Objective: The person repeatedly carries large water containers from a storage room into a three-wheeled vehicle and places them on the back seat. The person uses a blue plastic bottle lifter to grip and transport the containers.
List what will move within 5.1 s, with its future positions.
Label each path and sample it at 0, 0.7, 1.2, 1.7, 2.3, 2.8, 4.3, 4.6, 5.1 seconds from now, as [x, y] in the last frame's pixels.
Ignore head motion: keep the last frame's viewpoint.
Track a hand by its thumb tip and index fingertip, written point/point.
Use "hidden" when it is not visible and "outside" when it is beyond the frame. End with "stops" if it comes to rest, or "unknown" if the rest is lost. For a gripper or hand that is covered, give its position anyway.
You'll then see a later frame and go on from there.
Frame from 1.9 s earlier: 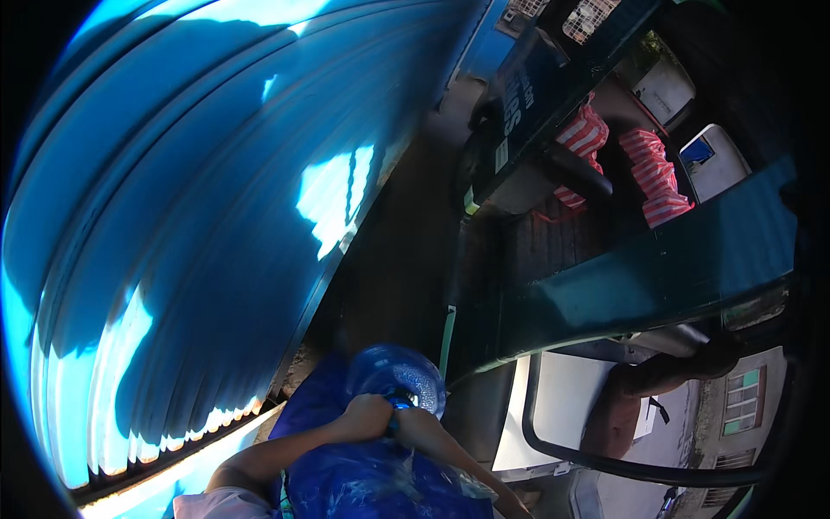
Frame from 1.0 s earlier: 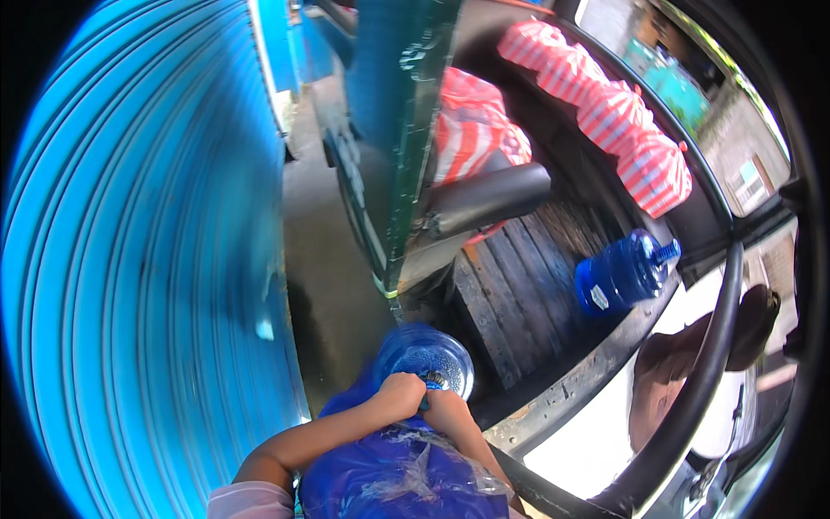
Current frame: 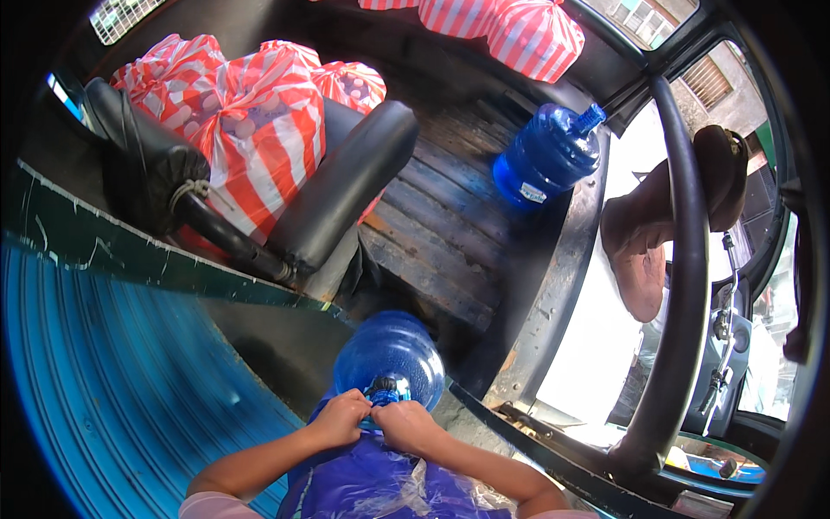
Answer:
blue water jug: [389, 361] [441, 257] [463, 223] [477, 194] [484, 186] [483, 141] [483, 119] [488, 112] [487, 111]
blue plastic bottle lifter: [384, 396] [453, 290] [504, 170] [576, 184] [570, 187] [534, 101] [507, 60] [512, 60] [513, 50]
left hand: [362, 425]/[367, 418] [435, 292]/[443, 281] [478, 250]/[437, 214] [519, 172]/[503, 137] [517, 184]/[497, 147] [499, 135]/[474, 106] [481, 90]/[471, 76] [495, 92]/[490, 81] [503, 102]/[490, 85]
right hand: [389, 426]/[381, 418] [468, 300]/[468, 292] [524, 169]/[511, 145] [592, 178]/[600, 173] [579, 201]/[588, 186] [534, 100]/[549, 96] [511, 61]/[526, 63] [522, 59]/[530, 62] [523, 47]/[532, 43]

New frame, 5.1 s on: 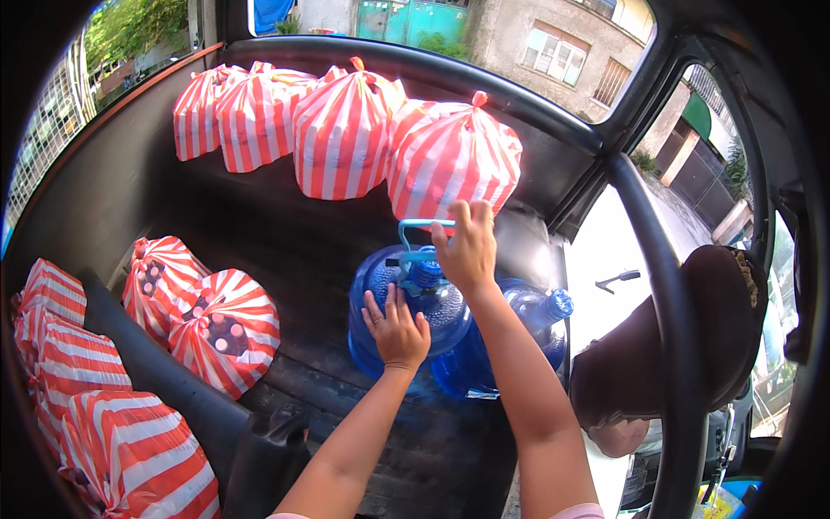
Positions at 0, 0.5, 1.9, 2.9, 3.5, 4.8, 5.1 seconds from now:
blue plastic bottle lifter: [420, 243] [422, 238] outside hidden hidden hidden hidden
left hand: [420, 316]/[399, 292] [419, 312]/[398, 287] [380, 381]/[378, 356] outside unknown
right hand: [435, 231]/[450, 216] [413, 237]/[449, 230] outside unknown

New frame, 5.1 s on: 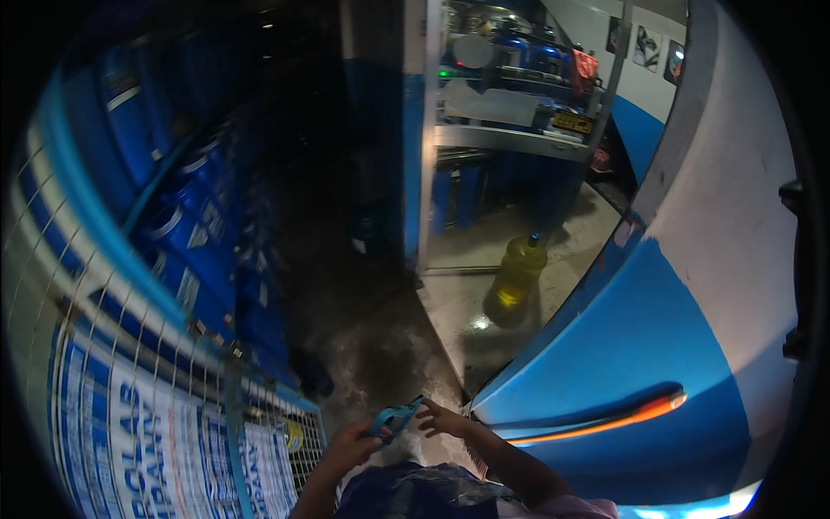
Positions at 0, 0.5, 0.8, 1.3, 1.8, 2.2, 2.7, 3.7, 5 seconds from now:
blue plastic bottle lifter: [396, 419] [424, 275] [486, 264] [528, 247] [551, 274] [552, 290] [542, 299] [575, 299] [552, 301]
green water jug: hidden [582, 374] [582, 374] [582, 374] [582, 374] [582, 374] [584, 381] [559, 365] [565, 292]
left hand: [377, 442]/[386, 434] [404, 254]/[411, 255] [470, 243]/[477, 248] [522, 242]/[521, 243] [542, 264]/[543, 266] [550, 296]/[549, 298] [541, 303]/[543, 304] [566, 304]/[571, 307] [551, 301]/[556, 302]
right hand: [417, 423]/[416, 403] [449, 298]/[448, 298] [505, 284]/[508, 287] [535, 255]/[539, 256] [554, 283]/[559, 290] [548, 293]/[555, 296] [610, 359]/[617, 377] [557, 333]/[563, 340] [573, 270]/[578, 267]

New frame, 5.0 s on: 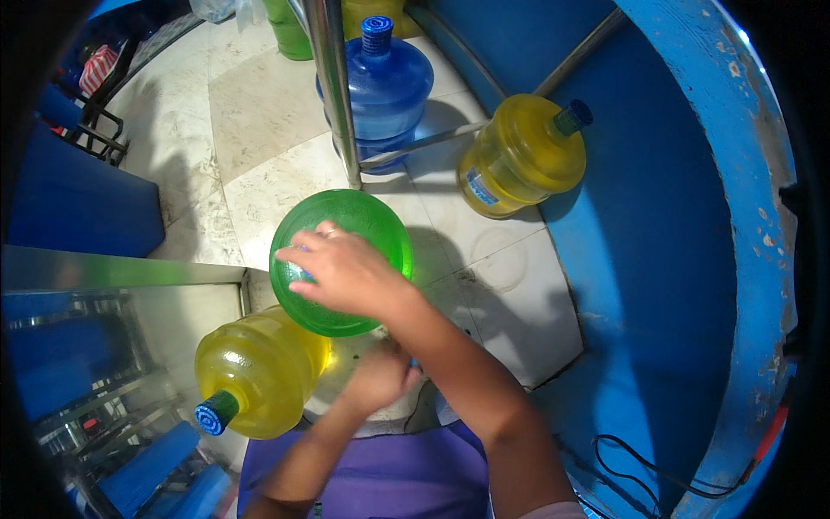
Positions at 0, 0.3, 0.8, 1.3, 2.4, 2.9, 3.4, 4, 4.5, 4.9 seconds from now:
blue plastic bottle lifter: [415, 363] [427, 309] [427, 299] [422, 310] [388, 434] [405, 440] [504, 409] [541, 329] [544, 332] [511, 380]
yellow water jug: [523, 156] [523, 156] [518, 160] [495, 233] [488, 325] [487, 333] [537, 322] [537, 322] [542, 325] [516, 353]
left hand: [416, 369]/[413, 349] [400, 314]/[398, 303] [403, 314]/[399, 308] [395, 332]/[389, 325] [379, 468]/[376, 466] [400, 460]/[392, 459] [523, 404]/[513, 403] [539, 301]/[506, 312] [548, 329]/[522, 319] [526, 398]/[512, 383]
right hand: [314, 277]/[302, 253] [532, 156]/[564, 140] [560, 131]/[575, 124] [483, 307]/[497, 290] [477, 360]/[487, 338] [463, 333]/[485, 330] [532, 406]/[525, 383] [568, 341]/[565, 327] [538, 330]/[531, 323] [490, 394]/[488, 386]

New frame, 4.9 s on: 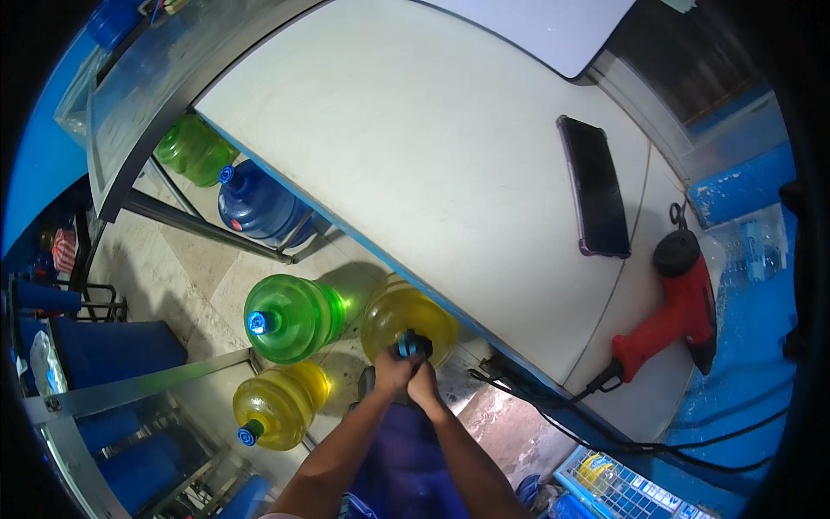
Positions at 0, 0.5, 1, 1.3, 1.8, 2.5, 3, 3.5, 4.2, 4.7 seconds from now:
blue plastic bottle lifter: [411, 346] [429, 415] [426, 422] [448, 457] outside [652, 493] [717, 385] [733, 288] [699, 179] [663, 101]
yellow water jug: [407, 327] [425, 390] [431, 402] [454, 439] outside [660, 475] [719, 371] [729, 272] [692, 172] [649, 92]
left hand: [420, 355]/[411, 349] [440, 421]/[426, 418] [438, 434]/[430, 426] [446, 470]/[451, 464] outside [648, 510]/[647, 504] [718, 399]/[716, 395] [741, 300]/[739, 298] [710, 186]/[706, 183] [676, 111]/[668, 106]
right hand: [401, 361]/[403, 357] [416, 427]/[417, 428] [417, 440]/[416, 432] [431, 472]/[431, 466] outside [640, 503]/[637, 505] [708, 399]/[709, 402] [729, 305]/[728, 309] [702, 194]/[699, 195] [675, 114]/[675, 118]

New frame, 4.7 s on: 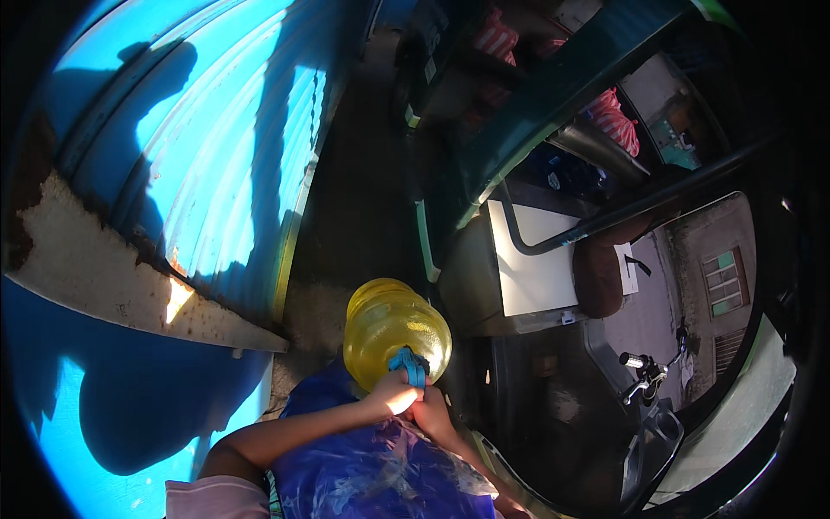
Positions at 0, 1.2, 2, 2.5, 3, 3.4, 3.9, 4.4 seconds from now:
blue plastic bottle lifter: [410, 367] [425, 124] [469, 114] [467, 117] [440, 97] [481, 87] [548, 110] [566, 150]
yellow water jug: [396, 335] [416, 109] [470, 112] [468, 116] [460, 106] [497, 87] [528, 107] [535, 129]
left hand: [418, 397]/[427, 385] [433, 131]/[438, 136] [467, 108]/[469, 108] [465, 118]/[469, 119] [436, 94]/[438, 89] [480, 87]/[479, 82] [515, 106]/[523, 96] [532, 141]/[539, 129]
right hand: [402, 395]/[402, 401] [421, 136]/[419, 136] [462, 108]/[464, 114] [458, 110]/[461, 116] [428, 89]/[429, 96] [469, 84]/[473, 90] [551, 108]/[555, 115] [571, 148]/[586, 161]

